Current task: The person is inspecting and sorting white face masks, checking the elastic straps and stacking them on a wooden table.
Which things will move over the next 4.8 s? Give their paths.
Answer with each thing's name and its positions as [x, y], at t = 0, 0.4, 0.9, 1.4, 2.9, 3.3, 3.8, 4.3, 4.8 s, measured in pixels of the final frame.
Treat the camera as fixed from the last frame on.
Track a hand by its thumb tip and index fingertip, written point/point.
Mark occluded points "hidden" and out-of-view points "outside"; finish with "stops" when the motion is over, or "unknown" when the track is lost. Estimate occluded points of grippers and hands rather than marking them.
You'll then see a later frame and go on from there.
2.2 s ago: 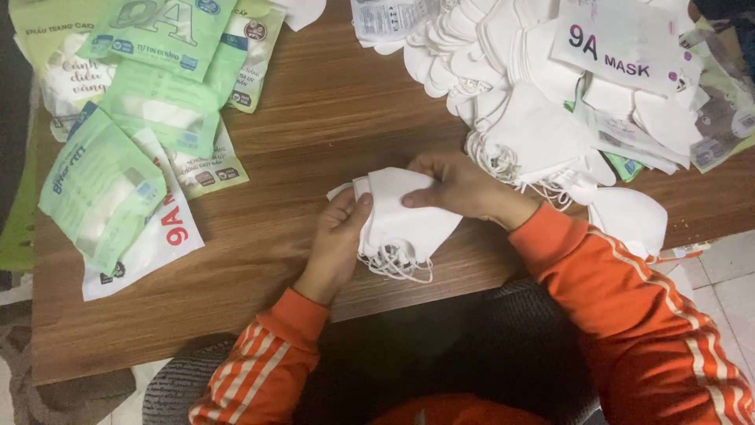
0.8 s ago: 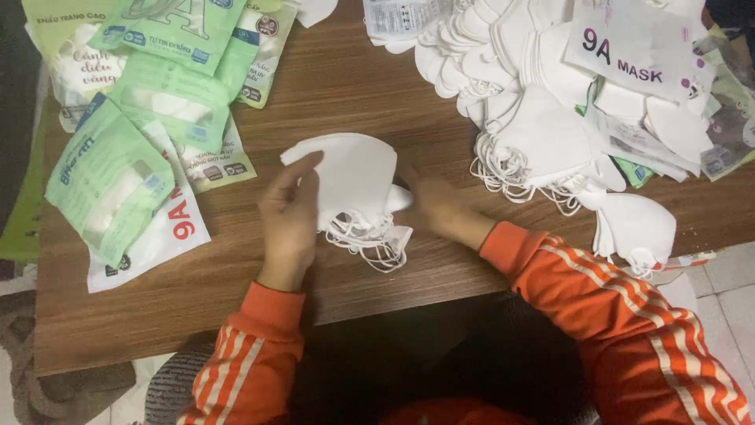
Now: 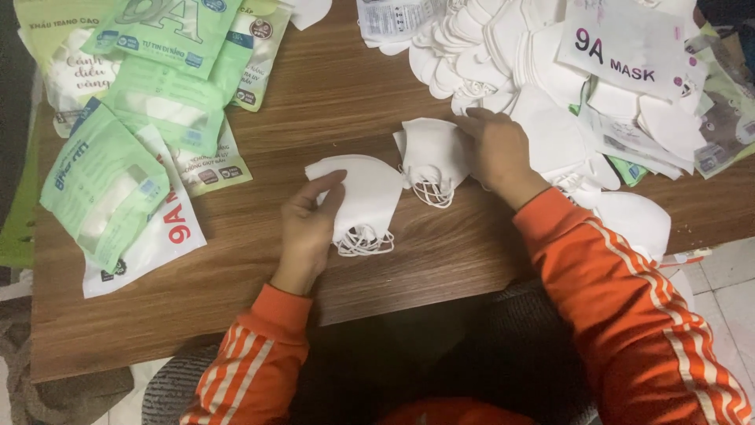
stack of white face masks: [360, 198] [359, 210] [377, 206] [376, 199] [384, 209] [389, 212] [381, 207] [375, 206] [369, 204]
white face mask: [434, 151] [402, 189] hidden hidden hidden hidden hidden hidden hidden
white face mask: hidden [442, 146] [442, 146] [442, 146] [404, 204] [398, 209] hidden hidden hidden
white face mask: hidden hidden hidden hidden [416, 138] [416, 138] [416, 138] [422, 155] [432, 152]
left hand: [342, 183]/[340, 171] [350, 180]/[349, 175] [347, 182]/[351, 186] [343, 177]/[348, 179] [358, 179]/[364, 184] [364, 180]/[371, 190] [357, 180]/[366, 188] [348, 177]/[353, 182] [340, 174]/[345, 179]
right hand: [470, 133]/[455, 122] [430, 159]/[418, 160] [448, 373]/[451, 377] unknown

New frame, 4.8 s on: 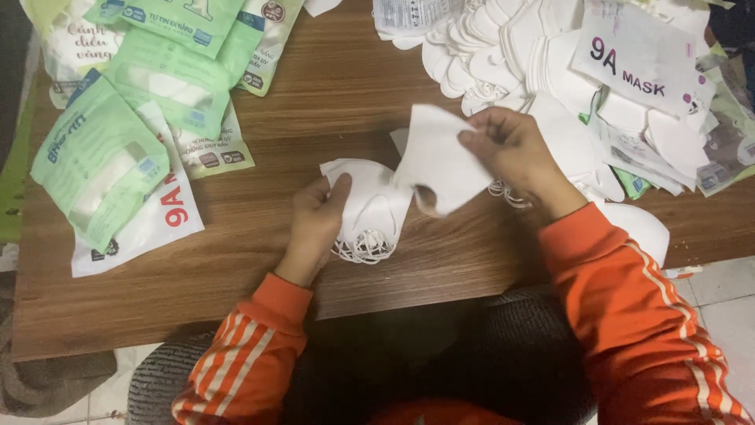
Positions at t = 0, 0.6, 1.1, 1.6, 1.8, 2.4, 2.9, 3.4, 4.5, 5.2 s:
stack of white face masks: [372, 207] [389, 213] [387, 210] [384, 211] [383, 210] [370, 214] [382, 205] [382, 203] [398, 208] [396, 210]
white face mask: [442, 159] [400, 210] hidden hidden hidden hidden hidden hidden hidden hidden
white face mask: [400, 141] [400, 141] [400, 141] [421, 158] [420, 164] [397, 191] [385, 200] hidden hidden hidden
left hand: [345, 175]/[348, 180] [361, 177]/[374, 187] [361, 178]/[372, 190] [355, 178]/[364, 186] [355, 177]/[361, 185] [346, 173]/[355, 178] [357, 173]/[365, 182] [354, 176]/[361, 180] [363, 178]/[371, 175] [362, 177]/[370, 175]
right hand: [460, 138]/[462, 129] [408, 186]/[416, 185] [418, 170]/[416, 165] [431, 176]/[440, 133] [434, 180]/[440, 158] [409, 194]/[416, 170] [388, 216]/[398, 191] [450, 154]/[461, 137] [565, 114]/[564, 98] [565, 119]/[555, 110]

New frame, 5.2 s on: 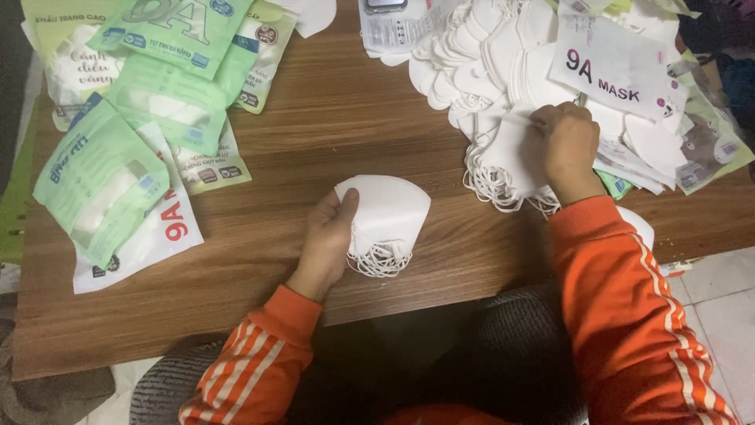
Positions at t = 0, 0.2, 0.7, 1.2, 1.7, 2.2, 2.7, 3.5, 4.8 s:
stack of white face masks: [386, 218] [387, 219] [387, 219] [385, 219] [384, 228] [387, 220] [330, 179] [345, 198] [362, 210]
white face mask: [519, 148] [519, 148] [517, 146] [504, 142] [411, 224] [390, 216] hidden hidden hidden
small stack of white face masks: hidden hidden hidden hidden hidden hidden [382, 224] [427, 175] [426, 175]
left hand: [351, 188]/[359, 186] [354, 187]/[360, 186] [352, 189]/[358, 188] [353, 188]/[357, 188] [369, 196]/[382, 198] [367, 200]/[363, 190] [301, 178]/[315, 157] [323, 179]/[328, 165] [339, 181]/[341, 184]
right hand: [544, 128]/[534, 120] [544, 125]/[535, 117] [532, 144]/[536, 125] [507, 129]/[516, 118] [405, 206]/[408, 194] [399, 191]/[402, 188] [378, 219]/[393, 177] [450, 165]/[450, 145] [443, 178]/[448, 148]

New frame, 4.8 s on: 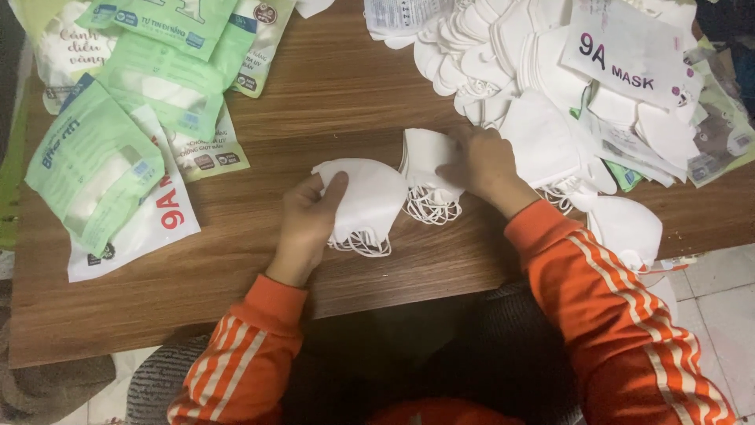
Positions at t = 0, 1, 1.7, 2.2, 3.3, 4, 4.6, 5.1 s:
stack of white face masks: [363, 201] [361, 203] [358, 209] [379, 214] stops
small stack of white face masks: [429, 166] [428, 168] [429, 156] [429, 144] [427, 169] [428, 169] [428, 170] [430, 176]
white face mask: hidden hidden [428, 182] [394, 209] hidden hidden hidden hidden
left hand: [341, 171]/[342, 174] [336, 174]/[336, 178] [348, 176]/[340, 180] [350, 178]/[360, 185] stops
right hand: [446, 169]/[453, 139] [453, 166]/[457, 139] [441, 157]/[440, 149] [401, 183]/[405, 178] [442, 170]/[448, 139] [443, 170]/[447, 144] [441, 172]/[446, 143] [444, 177]/[442, 155]

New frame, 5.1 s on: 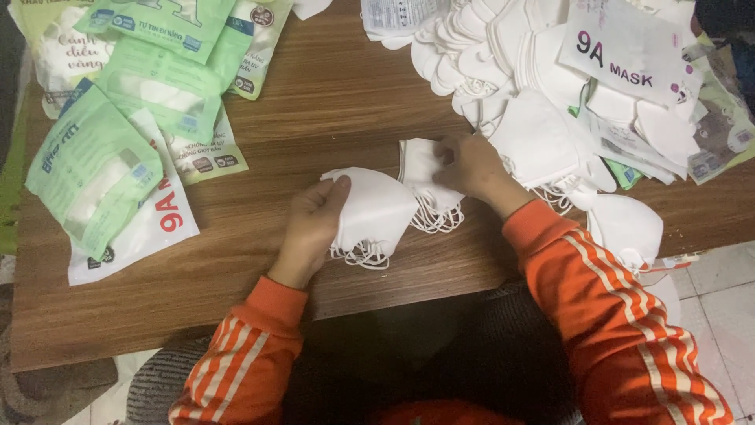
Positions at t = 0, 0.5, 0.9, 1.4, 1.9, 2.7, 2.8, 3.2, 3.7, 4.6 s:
stack of white face masks: [374, 211] [372, 211] [362, 207] [366, 214] [378, 215] [352, 196] [353, 198] [354, 197] [354, 204] [378, 211]
small stack of white face masks: [427, 175] [429, 176] [437, 212] [437, 212] [437, 212] [428, 187] [427, 187] [426, 190] [431, 202] [439, 223]
white face mask: hidden hidden [441, 160] [393, 203] [387, 212] hidden hidden hidden hidden hidden
white face mask: hidden hidden hidden hidden hidden hidden hidden hidden [422, 198] [385, 207]
left hand: [343, 177]/[354, 186] [343, 176]/[353, 186] [335, 175]/[341, 182] [346, 176]/[354, 183] [349, 177]/[360, 188] [322, 171]/[329, 171] [325, 172]/[331, 172] [328, 171]/[333, 173] [343, 176]/[345, 177] [356, 183]/[361, 185]
right hand: [442, 175]/[440, 154] [443, 175]/[441, 162] [451, 159]/[458, 147] [405, 196]/[406, 176] [394, 205]/[396, 187] [435, 183]/[441, 149] [433, 183]/[439, 149] [433, 180]/[437, 154] [420, 180]/[421, 169] [393, 192]/[397, 184]

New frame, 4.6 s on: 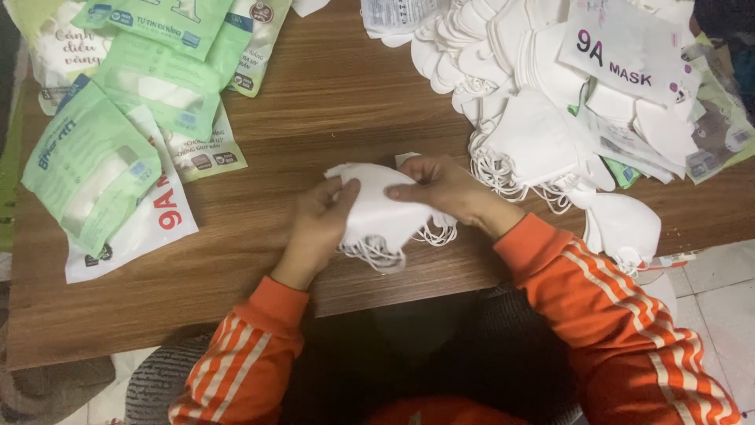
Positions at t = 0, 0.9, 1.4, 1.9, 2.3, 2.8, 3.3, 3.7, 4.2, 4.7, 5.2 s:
stack of white face masks: [377, 210] [348, 189] [359, 198] [363, 201] [363, 201] [362, 204] [379, 213] [375, 207] [369, 212] [402, 213] [421, 198]
small stack of white face masks: [439, 222] [424, 201] [513, 126] [518, 141] stops
white face mask: hidden hidden hidden [510, 132] [508, 131] [446, 166] [392, 209] hidden hidden hidden hidden
left hand: [355, 182]/[360, 185] [315, 163]/[325, 162] [324, 169]/[332, 169] [329, 174]/[336, 172] [331, 173]/[339, 170] [335, 176]/[339, 176] [353, 182]/[357, 183] [352, 180]/[352, 180] [343, 183]/[341, 183] [373, 189]/[366, 189] [399, 173]/[396, 171]
right hand: [393, 191]/[396, 183] [426, 186]/[429, 165] [529, 126]/[533, 103] [527, 125]/[536, 105] [527, 126]/[528, 113] [461, 138]/[464, 119] [390, 184]/[392, 172] [400, 178]/[398, 152] [462, 396]/[441, 386] [514, 167]/[534, 133] [526, 173]/[533, 143]

